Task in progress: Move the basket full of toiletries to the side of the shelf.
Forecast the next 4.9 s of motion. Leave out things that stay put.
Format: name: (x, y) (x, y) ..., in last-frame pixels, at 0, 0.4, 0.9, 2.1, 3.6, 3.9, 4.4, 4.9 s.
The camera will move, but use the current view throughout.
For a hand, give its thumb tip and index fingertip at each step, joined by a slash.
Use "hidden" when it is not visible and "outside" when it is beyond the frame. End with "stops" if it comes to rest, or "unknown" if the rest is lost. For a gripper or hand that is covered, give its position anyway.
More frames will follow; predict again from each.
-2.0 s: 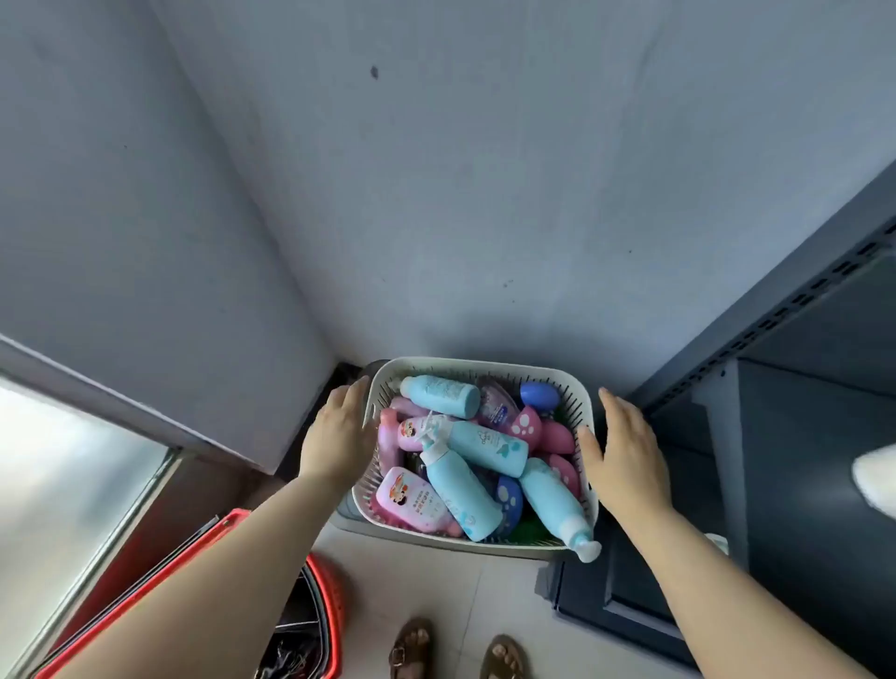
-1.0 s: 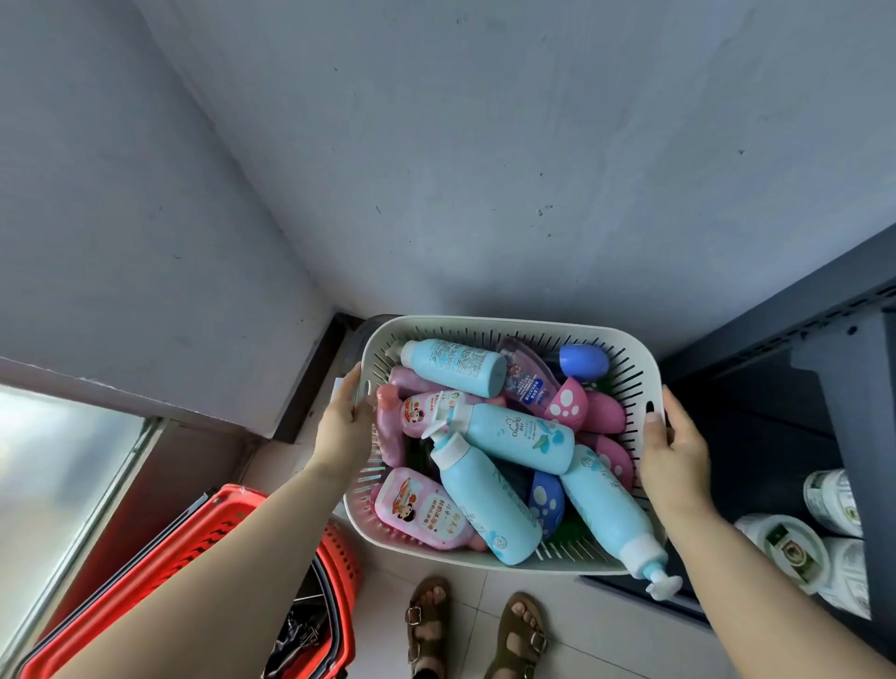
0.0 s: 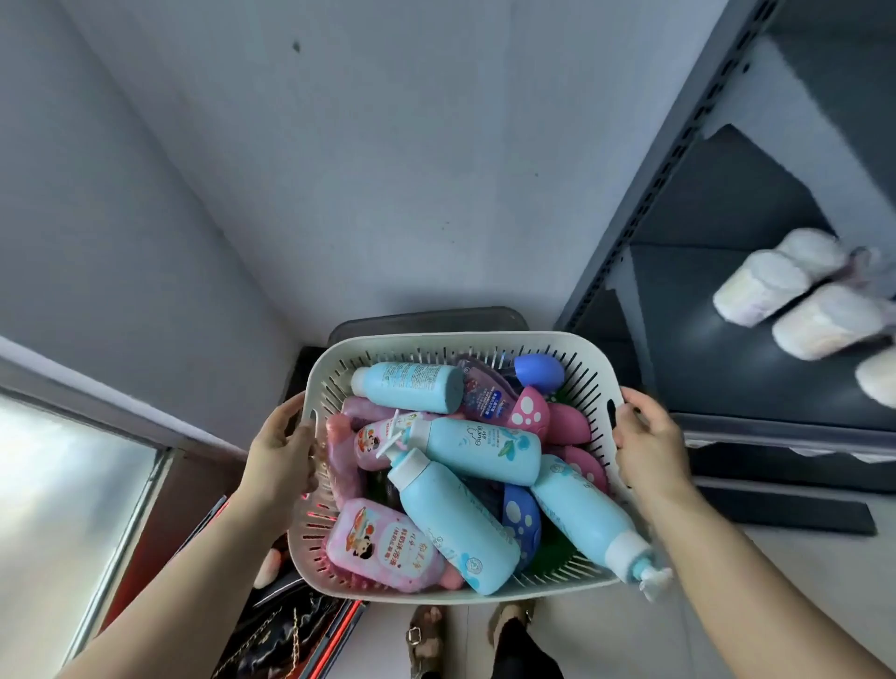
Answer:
white slotted basket of toiletries: (462, 465) (571, 582) outside outside outside outside outside outside
left hand: (312, 415)/(312, 392) (411, 474)/(409, 448) (730, 622)/(709, 579) outside outside outside outside outside
right hand: (622, 406)/(616, 385) (765, 543)/(754, 515) outside outside outside outside outside outside

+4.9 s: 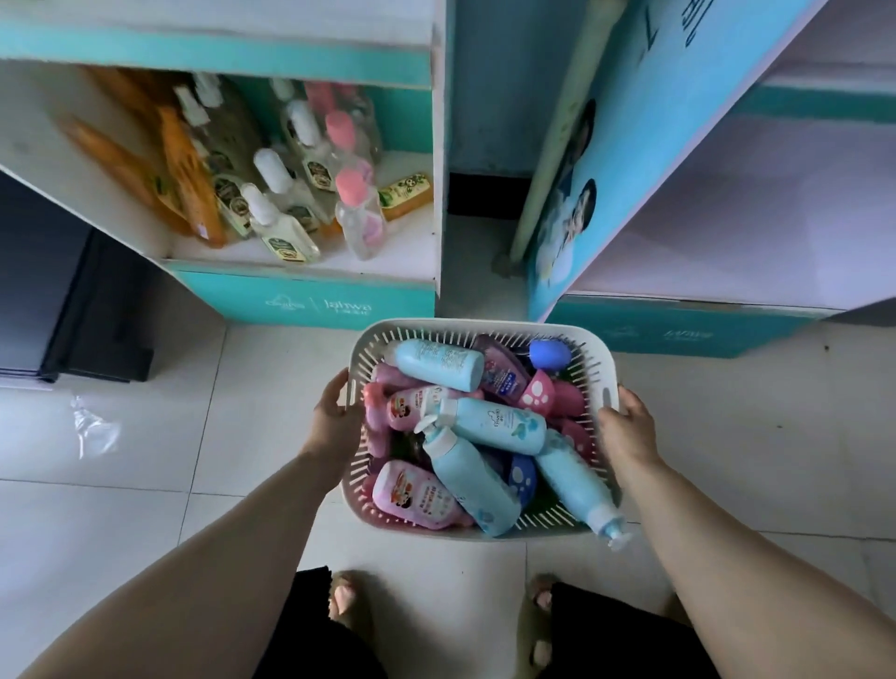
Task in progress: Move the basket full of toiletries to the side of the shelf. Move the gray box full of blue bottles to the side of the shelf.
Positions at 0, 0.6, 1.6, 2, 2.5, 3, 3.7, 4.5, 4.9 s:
white slotted basket of toiletries: (482, 427) (489, 401) (510, 593) (510, 593) hidden hidden hidden hidden hidden
left hand: (379, 410)/(359, 374) (389, 361)/(369, 331) unknown
right hand: (602, 414)/(602, 384) (599, 397)/(612, 368) unknown

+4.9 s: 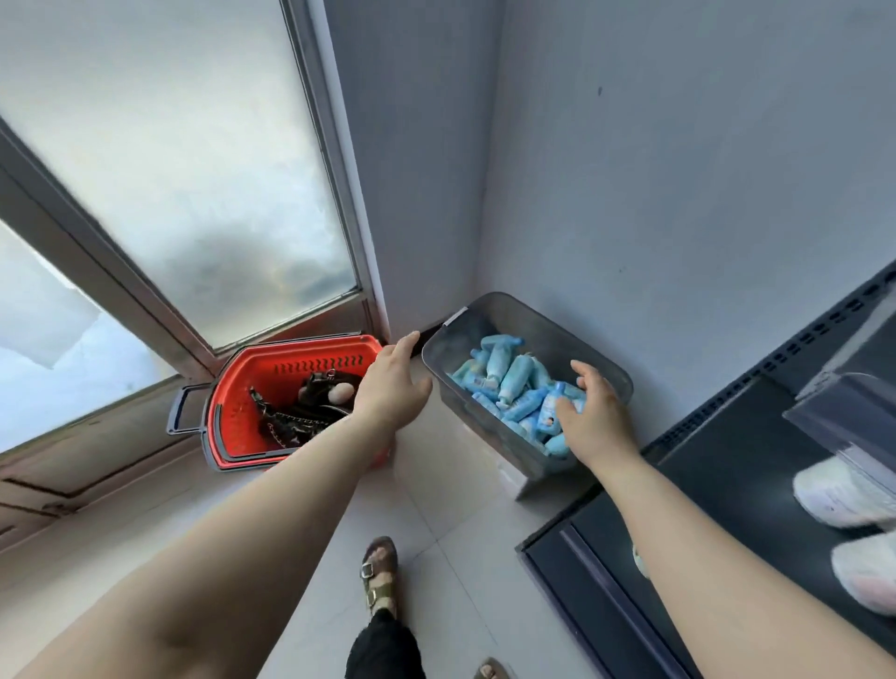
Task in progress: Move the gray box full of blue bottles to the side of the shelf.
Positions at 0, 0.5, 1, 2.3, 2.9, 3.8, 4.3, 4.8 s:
gray translucent box of blue bottles: (525, 385) (525, 385) (520, 384) (500, 399) (464, 386) (398, 543) outside outside
left hand: (424, 370)/(413, 327) (441, 307)/(443, 280) (465, 326)/(468, 304) (445, 302)/(448, 291) (386, 252)/(392, 233) (312, 366)/(329, 343) (395, 569)/(423, 541) outside
right hand: (565, 396)/(571, 363) (557, 343)/(575, 332) (590, 393)/(615, 392) (599, 414)/(620, 411) (589, 390)/(620, 387) outside outside unknown

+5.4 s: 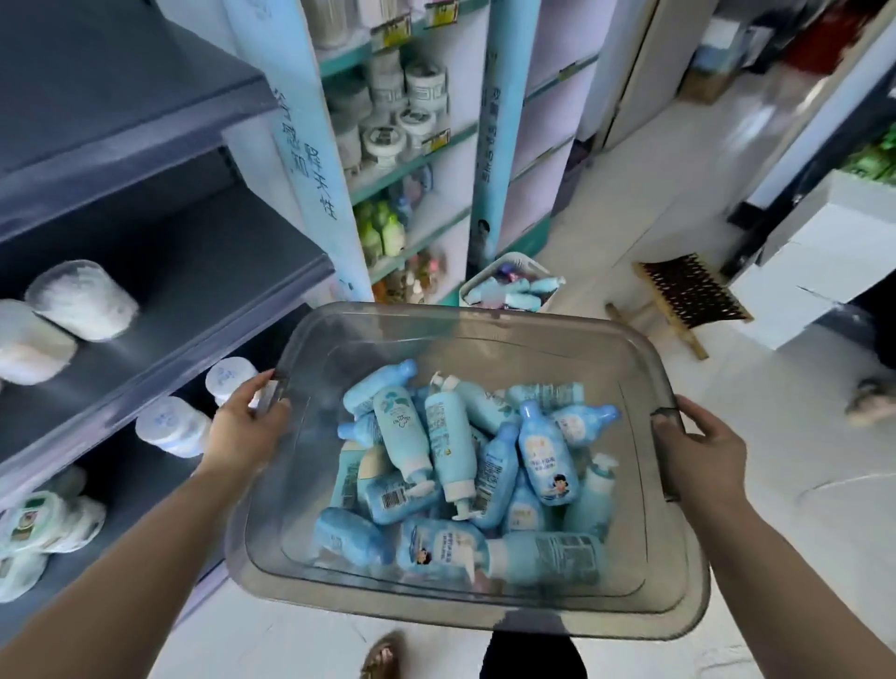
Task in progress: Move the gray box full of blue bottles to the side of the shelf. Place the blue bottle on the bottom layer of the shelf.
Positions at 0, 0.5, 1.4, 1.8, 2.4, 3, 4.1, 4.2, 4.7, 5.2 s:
gray translucent box of blue bottles: (469, 469) (582, 332) (592, 224) (608, 233) (621, 284) (594, 355) (554, 398) (556, 396) (546, 402) (546, 402)
left hand: (283, 396)/(277, 371) (436, 302)/(422, 287) (520, 241)/(502, 239) (579, 282)/(563, 280) (670, 350)/(662, 359) (652, 414)/(647, 425) (603, 448)/(603, 458) (606, 445)/(608, 457) (554, 332)/(539, 338) (553, 240)/(535, 234)
right hand: (661, 414)/(670, 391) (708, 244)/(711, 231) (628, 136)/(623, 133) (603, 139)/(601, 141) (566, 205)/(554, 206) (541, 296)/(535, 298) (514, 336)/(500, 337) (515, 335)/(501, 335) (535, 294)/(517, 290) (553, 216)/(538, 204)

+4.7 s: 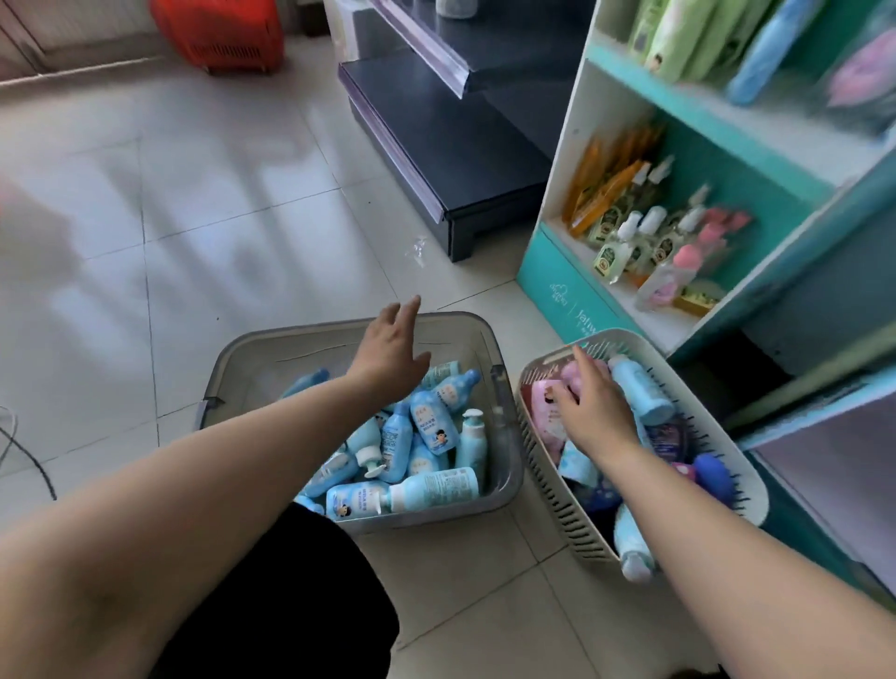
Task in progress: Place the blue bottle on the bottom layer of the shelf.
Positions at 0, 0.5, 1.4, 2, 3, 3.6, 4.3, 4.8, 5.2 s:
light blue pump bottle: (640, 434) (640, 434) (640, 434) (637, 430) outside (890, 474) (836, 441) stops
light blue pump bottle: (580, 462) (580, 462) (580, 462) (599, 438) outside (832, 418) (811, 434) outside outside
left hand: (429, 350)/(413, 289) (751, 459)/(760, 372) (633, 441)/(645, 393) (614, 437)/(587, 402) outside (825, 429)/(820, 392) (798, 451)/(800, 416) (891, 522)/(886, 481) outside
right hand: (560, 380)/(579, 343) outside (731, 510)/(752, 471) (633, 453)/(663, 424) outside (850, 478)/(894, 460) (852, 477)/outside (861, 520)/(891, 478) outside

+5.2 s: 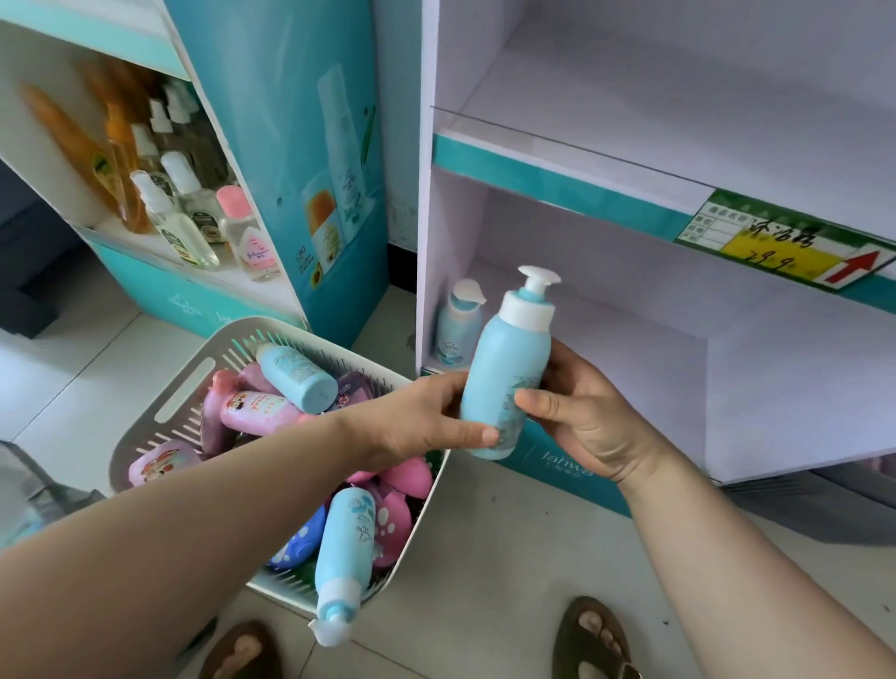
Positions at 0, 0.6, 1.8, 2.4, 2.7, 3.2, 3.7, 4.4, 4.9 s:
light blue pump bottle: (505, 370) (539, 331) (472, 270) stops
light blue pump bottle: (344, 556) (344, 556) (341, 558) (244, 404) (173, 389) (190, 371) (343, 363) (356, 364) (359, 372)
light blue pump bottle: (295, 377) (295, 377) (295, 377) (295, 377) (275, 370) (300, 388) (487, 389) (522, 290) (495, 249)
left hand: (499, 444)/(511, 400) (422, 373)/(410, 349) (253, 459)/(274, 437) (291, 478)/(276, 415) (226, 437)/(206, 393) (222, 403)/(251, 376) (373, 413)/(373, 370) (386, 414)/(375, 372) (388, 420)/(376, 379)
right hand: (514, 397)/(498, 343) (529, 347)/(549, 302) (376, 531)/(324, 499) (239, 436)/(268, 413) (280, 381)/(300, 343) (316, 396)/(298, 398) (468, 422)/(481, 379) (508, 313)/(531, 283) (496, 293)/(494, 264)

